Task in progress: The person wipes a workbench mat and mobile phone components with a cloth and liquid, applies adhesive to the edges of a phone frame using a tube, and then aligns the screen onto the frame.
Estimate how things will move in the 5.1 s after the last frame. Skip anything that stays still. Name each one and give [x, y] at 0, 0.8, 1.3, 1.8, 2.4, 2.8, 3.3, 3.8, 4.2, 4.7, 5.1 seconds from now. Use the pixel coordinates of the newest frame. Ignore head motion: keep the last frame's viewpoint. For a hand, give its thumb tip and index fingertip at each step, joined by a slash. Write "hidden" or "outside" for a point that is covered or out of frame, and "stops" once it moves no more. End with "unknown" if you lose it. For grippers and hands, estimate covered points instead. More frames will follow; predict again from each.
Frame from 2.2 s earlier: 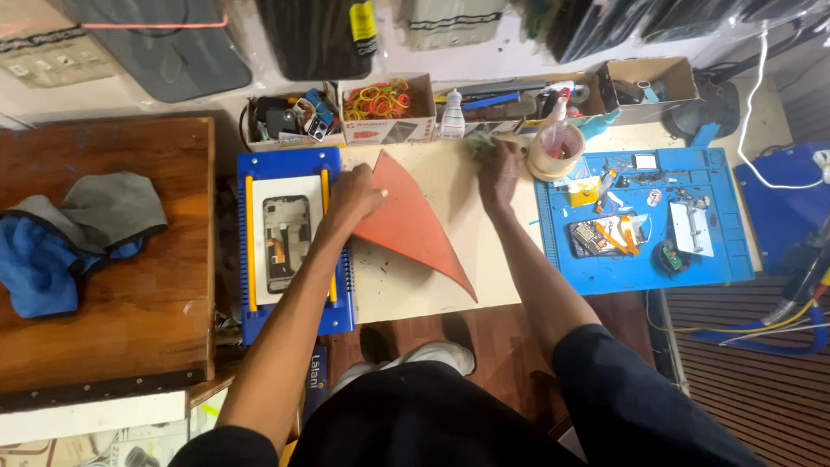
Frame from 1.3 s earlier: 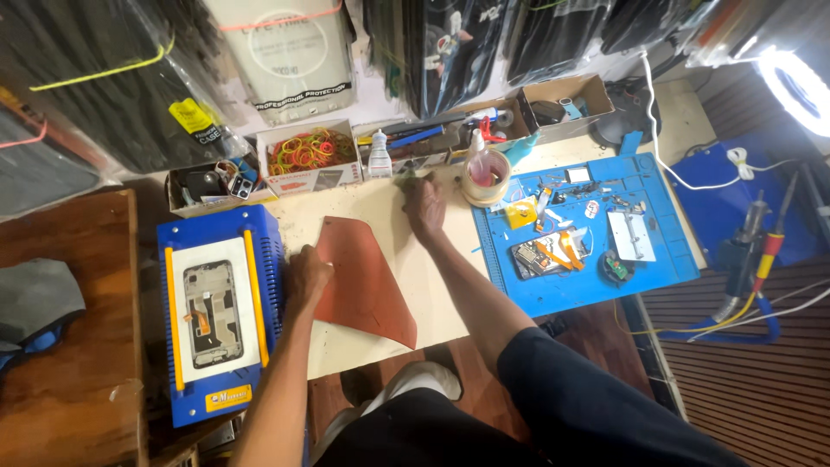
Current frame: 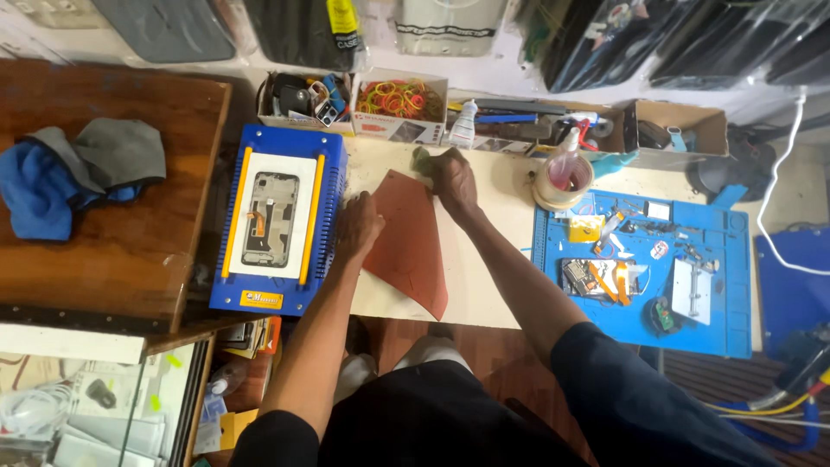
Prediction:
red rubber mat: [409, 243] [394, 262] [391, 263] [400, 278] [411, 318] [427, 363] [407, 395] [373, 382] [394, 350] stops
small green cloth: [425, 163] [372, 164] [352, 160] [351, 189] [365, 222] [371, 196] [370, 211] [367, 326] [392, 184] [374, 313] [400, 228]
left hand: [379, 215]/[368, 206] [356, 237]/[348, 234] [359, 243]/[348, 239] [377, 264]/[368, 258] [380, 316]/[364, 290] [388, 371]/[382, 333] [360, 424]/[352, 389] [368, 382]/[356, 363] [385, 354]/[360, 332] [393, 352]/[388, 337] [396, 354]/[389, 340]
right hand: [434, 164]/[426, 165] [376, 159]/[373, 163] [360, 161]/[350, 157] [364, 192]/[355, 190] [379, 207]/[355, 219] [381, 184]/[373, 186] [373, 206]/[364, 210] [384, 315]/[368, 329] [400, 181]/[393, 184] [390, 314]/[378, 319] [413, 222]/[401, 229]

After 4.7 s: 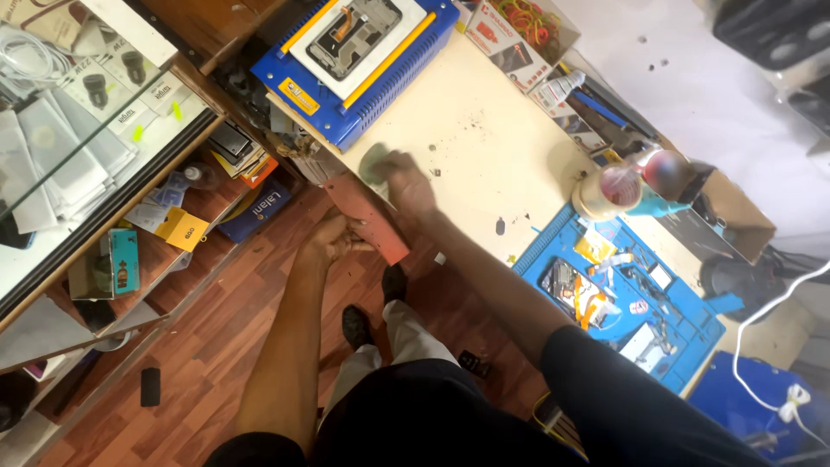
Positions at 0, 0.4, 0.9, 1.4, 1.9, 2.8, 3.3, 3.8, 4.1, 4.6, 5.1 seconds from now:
red rubber mat: [368, 218] [366, 222] [381, 242] [378, 245] [373, 244] [378, 233] [374, 217] [372, 214] [376, 206] [369, 213] [389, 229]
small green cloth: [376, 165] [451, 109] [450, 124] [363, 205] [503, 118] [527, 114] [383, 157] [416, 85] [462, 43] [389, 127] [352, 180]
left hand: [363, 221]/[365, 211] [364, 224]/[365, 212] [374, 234]/[374, 221] [371, 245]/[373, 225] [371, 244]/[371, 229] [371, 231]/[374, 216] [364, 211]/[363, 202] [367, 208]/[365, 196] [370, 203]/[369, 191] [361, 211]/[359, 200] [371, 212]/[371, 203]
right hand: [388, 176]/[375, 173] [464, 111]/[450, 109] [469, 127]/[455, 121] [383, 220]/[370, 198] [508, 124]/[495, 125] [530, 115]/[519, 113] [406, 160]/[383, 152] [445, 85]/[435, 77] [482, 50]/[466, 41] [415, 127]/[398, 129] [374, 161]/[360, 160]

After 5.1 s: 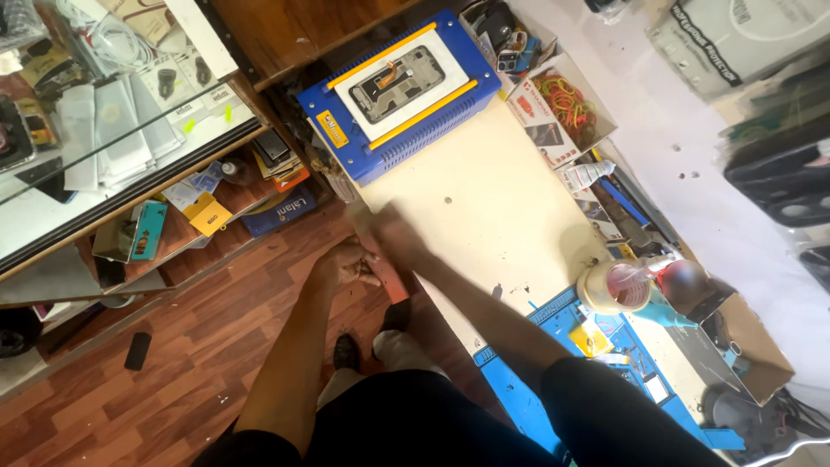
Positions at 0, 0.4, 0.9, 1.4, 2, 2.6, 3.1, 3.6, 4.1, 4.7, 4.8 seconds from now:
red rubber mat: [388, 274] [378, 260] [382, 275] [391, 280] [390, 289] [388, 302] [383, 312] [374, 279] [461, 225] [456, 218] [467, 215]
small green cloth: [362, 223] [503, 138] [371, 229] [435, 214] [549, 188] [493, 216] [444, 289] [525, 256] [562, 236] [512, 214] [435, 197]
left hand: [375, 254]/[378, 245] [374, 260]/[374, 241] [378, 266]/[380, 252] [388, 276]/[389, 260] [387, 293]/[390, 278] [384, 307]/[393, 291] [378, 311]/[384, 293] [368, 257]/[378, 240] [433, 190]/[441, 174] [429, 175]/[450, 145] [429, 167]/[448, 140]
right hand: [386, 211]/[375, 206] [507, 155]/[496, 137] [408, 215]/[393, 213] [443, 225]/[429, 223] [548, 190]/[538, 186] [520, 234]/[510, 223] [469, 298]/[465, 289] [538, 254]/[539, 252] [573, 238]/[580, 229] [501, 226]/[505, 217] [446, 224]/[444, 214]

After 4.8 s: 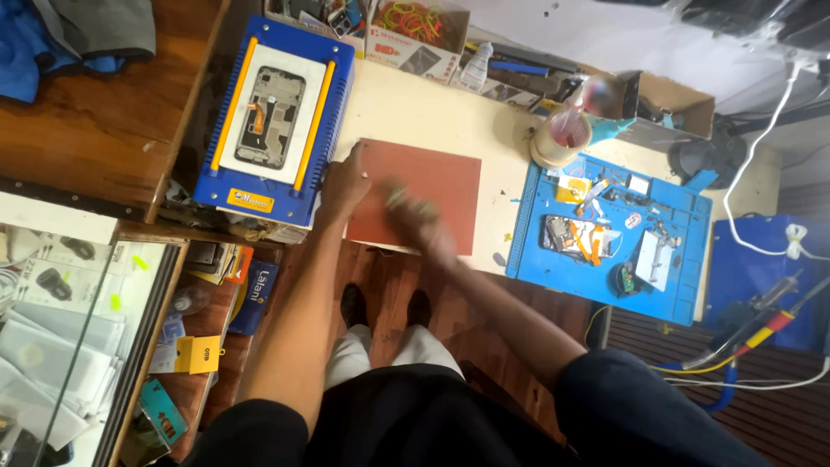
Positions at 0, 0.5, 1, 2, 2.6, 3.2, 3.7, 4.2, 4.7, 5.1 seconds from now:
red rubber mat: [421, 185] [425, 209] [425, 209] [425, 209] [425, 209] [425, 209] [436, 201] [431, 195] [419, 228] [406, 241]
small green cloth: [394, 197] [365, 164] [390, 135] [418, 203] [441, 198] [480, 237] [479, 304] [545, 178] [525, 140] [532, 122]
left hand: [364, 174]/[359, 139] [342, 186]/[337, 192] [329, 233]/[356, 240] [334, 230]/[356, 248] [366, 223]/[356, 232] [387, 235]/[371, 242] [408, 228]/[368, 212] [437, 200]/[412, 173] [432, 224]/[428, 212] [411, 257]/[408, 249]
right hand: [421, 211]/[412, 204] [393, 187]/[376, 177] [396, 143]/[380, 145] [445, 176]/[417, 188] [488, 170]/[451, 172] [510, 223]/[478, 222] [499, 277]/[478, 271] [552, 168]/[540, 163] [534, 147]/[532, 135] [535, 113]/[536, 94]

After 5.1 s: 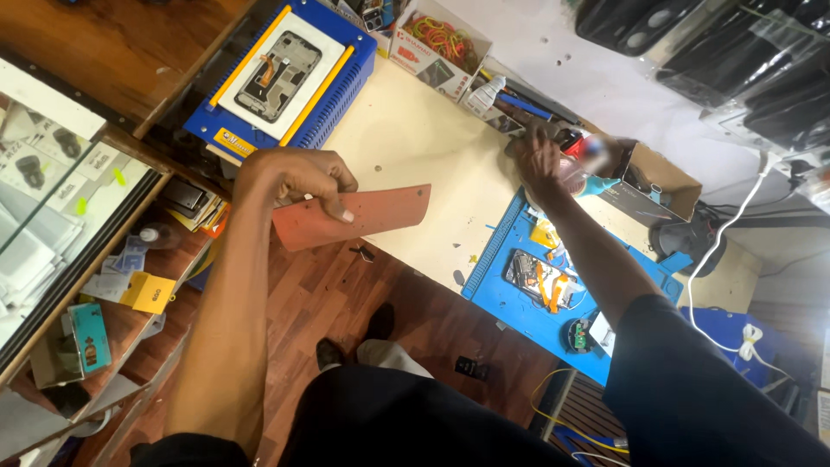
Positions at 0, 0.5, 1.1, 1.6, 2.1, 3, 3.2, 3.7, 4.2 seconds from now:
red rubber mat: [353, 217] [331, 253] [334, 274] [303, 301] [290, 286] [303, 271] [303, 276] [302, 295] [333, 304]
small green cloth: [516, 152] [496, 189] [511, 153] [502, 153] [486, 196] [521, 178] [496, 157] [424, 240] [459, 264]
left hand: [342, 221]/[343, 216] [315, 261]/[332, 257] [314, 277]/[323, 274] [303, 287]/[304, 287] [297, 279]/[289, 269] [314, 264]/[305, 254] [320, 255]/[311, 244] [318, 288]/[316, 274] [337, 299]/[340, 282]
right hand: [520, 144]/[525, 126] [516, 161]/[513, 158] [512, 160]/[512, 150] [513, 141]/[511, 148] [491, 208]/[496, 197] [525, 181]/[522, 170] [499, 150]/[501, 144] [447, 247]/[428, 243] [468, 272]/[459, 274]

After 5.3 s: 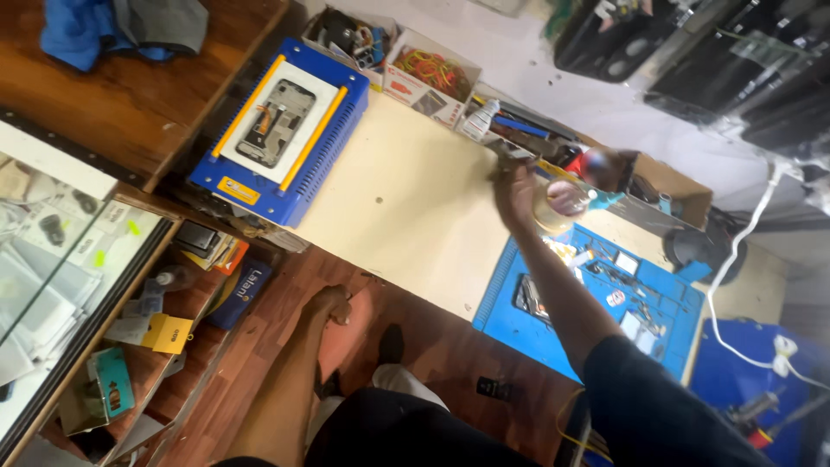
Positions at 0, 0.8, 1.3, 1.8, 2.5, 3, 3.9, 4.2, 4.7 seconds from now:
red rubber mat: [342, 337] [328, 307] hidden hidden hidden [334, 310] stops
small green cloth: [501, 169] [454, 140] [435, 139] [396, 109] [357, 119] [315, 222] [298, 272] [392, 104] [302, 270]
left hand: [343, 323]/[343, 301] [329, 289]/[334, 270] [316, 252]/[322, 239] [303, 233]/[308, 225] [300, 252]/[304, 247] [332, 294]/[331, 285] stops
right hand: [495, 171]/[497, 167] [453, 150]/[455, 139] [435, 142]/[438, 127] [396, 114]/[397, 106] [374, 124]/[372, 127] [340, 225]/[320, 219] [316, 258]/[307, 257] [403, 122]/[395, 117] [340, 248]/[321, 245]

